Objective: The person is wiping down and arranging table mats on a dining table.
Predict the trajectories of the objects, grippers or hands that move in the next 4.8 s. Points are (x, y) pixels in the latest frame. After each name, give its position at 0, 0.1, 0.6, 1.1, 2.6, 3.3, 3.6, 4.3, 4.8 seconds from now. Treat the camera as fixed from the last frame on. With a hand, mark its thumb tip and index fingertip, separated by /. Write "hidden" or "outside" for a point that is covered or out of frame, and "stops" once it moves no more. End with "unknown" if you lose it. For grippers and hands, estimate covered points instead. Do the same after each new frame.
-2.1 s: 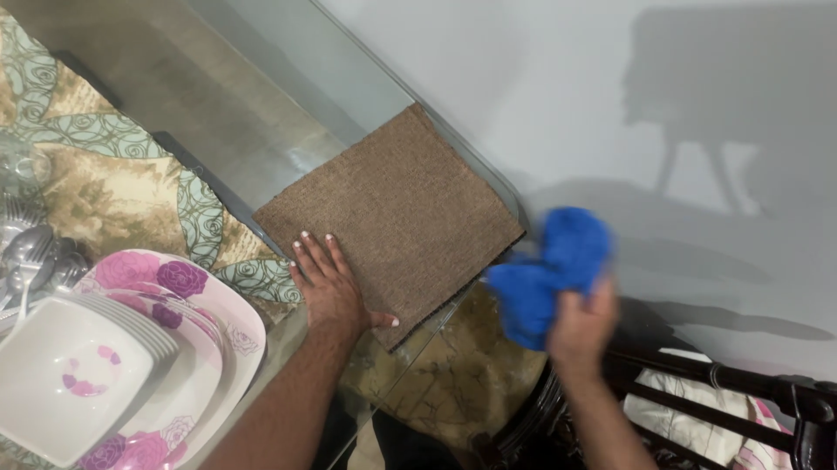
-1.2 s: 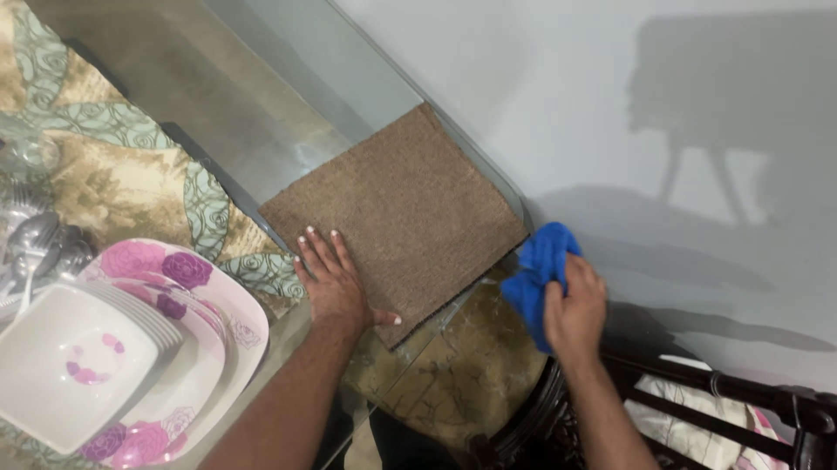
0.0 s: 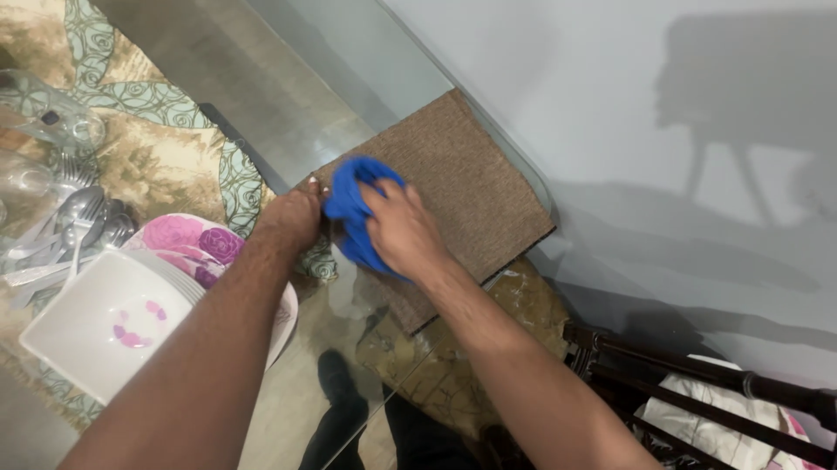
blue cleaning cloth: (358, 209) (344, 206) (428, 320) (464, 387) outside outside (333, 412) (333, 285) (333, 285)
brown woven table mat: (426, 209) (426, 209) (426, 209) (426, 209) (426, 209) (426, 209) (426, 209) (424, 182) (420, 182)
left hand: (311, 212)/(312, 190) (309, 214)/(306, 197) (308, 218)/(317, 182) (345, 259)/(337, 211) outside (394, 403)/(414, 380) (389, 339)/(387, 281) (396, 250)/(352, 172) (393, 251)/(344, 177)
right hand: (373, 223)/(358, 190) (354, 217)/(340, 176) (430, 343)/(416, 301) (476, 393)/(477, 355) outside (436, 468)/(425, 442) (459, 328)/(483, 294) (403, 187)/(427, 125) (399, 190)/(421, 127)

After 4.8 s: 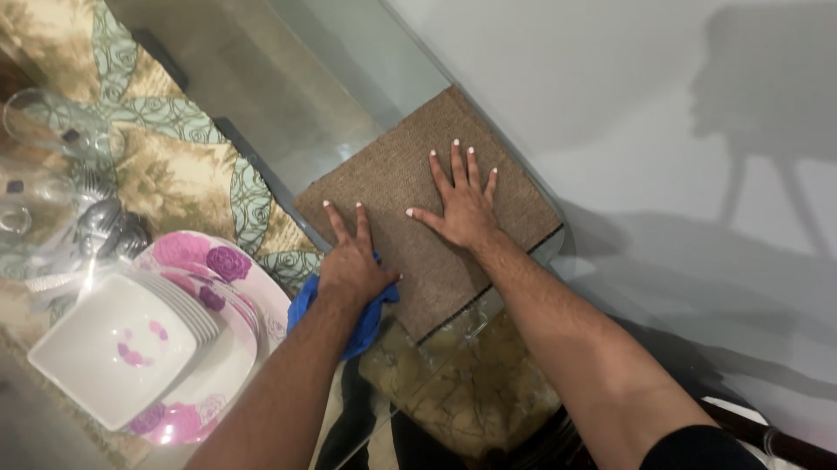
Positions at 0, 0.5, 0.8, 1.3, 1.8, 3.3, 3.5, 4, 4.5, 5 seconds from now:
blue cleaning cloth: (340, 313) (346, 401) (341, 414) (331, 408) (325, 406) (335, 377) (336, 385) outside outside outside
brown woven table mat: (429, 213) (431, 225) (435, 225) (434, 219) (432, 220) (429, 225) (433, 230) (394, 279) stops
left hand: (400, 282)/(355, 207) (414, 374)/(394, 285) (417, 391)/(396, 306) (404, 373)/(393, 301) (389, 369)/(388, 301) (395, 356)/(383, 279) (401, 364)/(387, 286) (395, 461)/(389, 394) outside outside
right hand: (409, 219)/(433, 157) (444, 286)/(472, 234) (449, 304)/(473, 251) (450, 299)/(472, 245) (447, 299)/(470, 245) (423, 374)/(421, 324) (427, 381)/(423, 328) (457, 423)/(478, 370) outside outside

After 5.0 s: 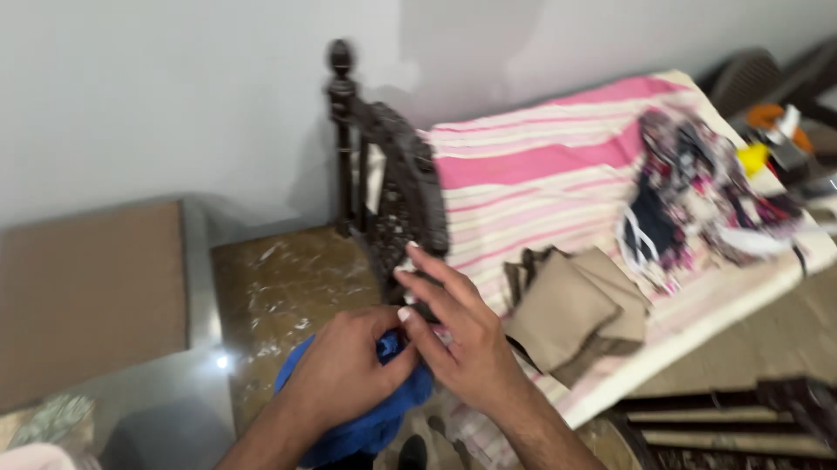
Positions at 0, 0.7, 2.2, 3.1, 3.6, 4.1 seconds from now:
blue cleaning cloth: (356, 411) outside outside outside outside outside
brown woven table mat: (560, 311) (560, 311) (563, 454) outside outside outside
left hand: (414, 345)/(406, 336) (634, 440)/(615, 423) outside outside outside outside
right hand: (414, 313)/(408, 267) (619, 348)/(637, 356) outside outside outside outside

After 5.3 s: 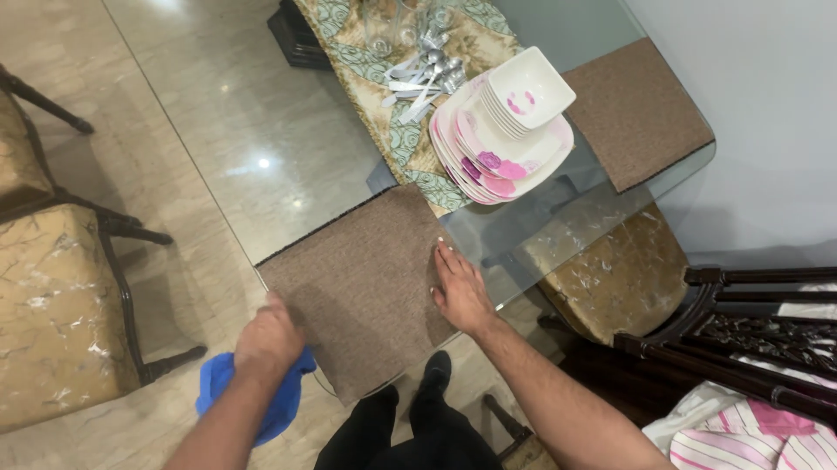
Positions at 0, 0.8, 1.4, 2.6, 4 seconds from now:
blue cleaning cloth: (254, 392) (282, 380) (285, 388) (303, 261) (319, 333)
left hand: (292, 320)/(269, 303) (354, 346)/(331, 277) (356, 359)/(335, 286) (289, 306)/(284, 256) (273, 295)/(281, 255)
right hand: (436, 294)/(437, 249) (414, 329)/(417, 276) (421, 334)/(432, 278) (305, 280)/(300, 219) (332, 350)/(307, 311)

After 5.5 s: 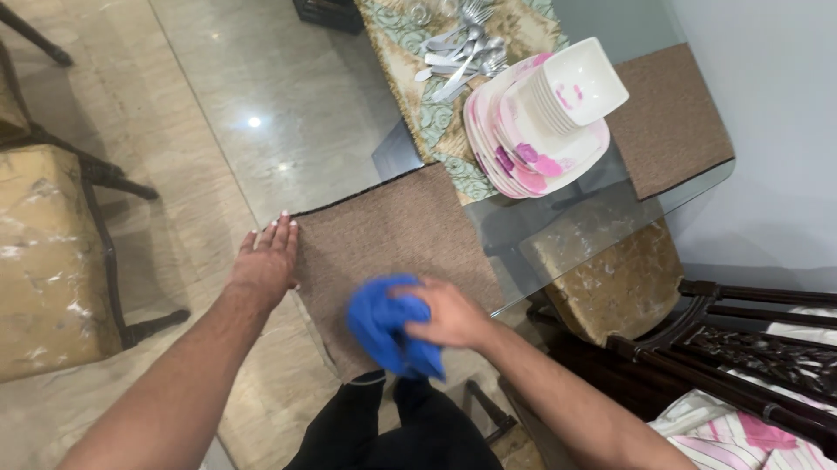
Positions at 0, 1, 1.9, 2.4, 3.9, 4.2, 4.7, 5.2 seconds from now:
blue cleaning cloth: (392, 324) (328, 242) (372, 216) (400, 197) (375, 278) (486, 274) (497, 255) (422, 276)
left hand: (293, 288)/(292, 224) (322, 283)/(316, 225) (362, 266)/(348, 180) (358, 270)/(353, 176) (338, 242)/(357, 180) (365, 283)/(356, 186) (384, 290)/(362, 194) (384, 348)/(350, 262)
right hand: (408, 330)/(392, 294) (327, 260)/(330, 216) (379, 236)/(375, 192) (409, 212)/(416, 174) (395, 294)/(392, 260) (496, 288)/(509, 266) (505, 265)/(523, 238) (435, 292)/(435, 256)

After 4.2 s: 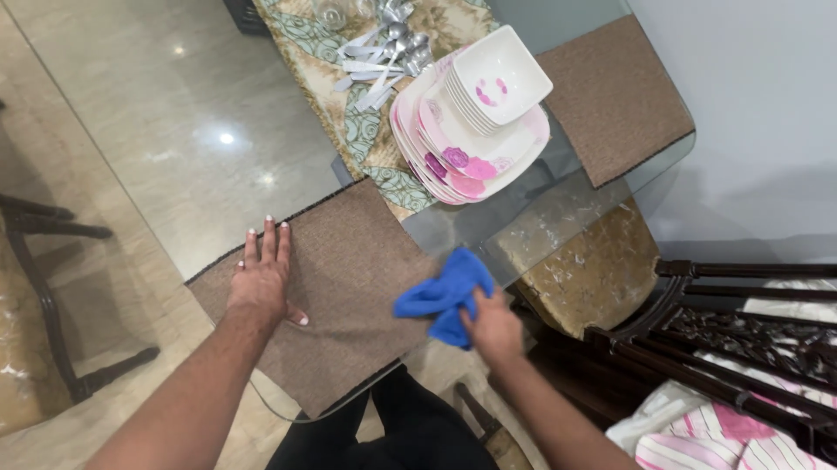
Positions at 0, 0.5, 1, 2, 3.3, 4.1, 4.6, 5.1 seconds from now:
blue cleaning cloth: (449, 296) (446, 283) (372, 310) (328, 306) (406, 290) (484, 307) (280, 348) (211, 283)
left hand: (303, 330)/(283, 223) (323, 336)/(287, 233) (332, 397)/(284, 308) (324, 403)/(278, 311) (325, 405)/(279, 312) (320, 414)/(268, 319) (204, 305)/(229, 252) (210, 281)/(219, 244)
right hand: (460, 311)/(474, 284) (455, 293)/(474, 260) (388, 326)/(384, 286) (352, 316)/(331, 277) (417, 312)/(423, 266) (489, 323)/(505, 287) (304, 362)/(291, 312) (230, 300)/(219, 251)

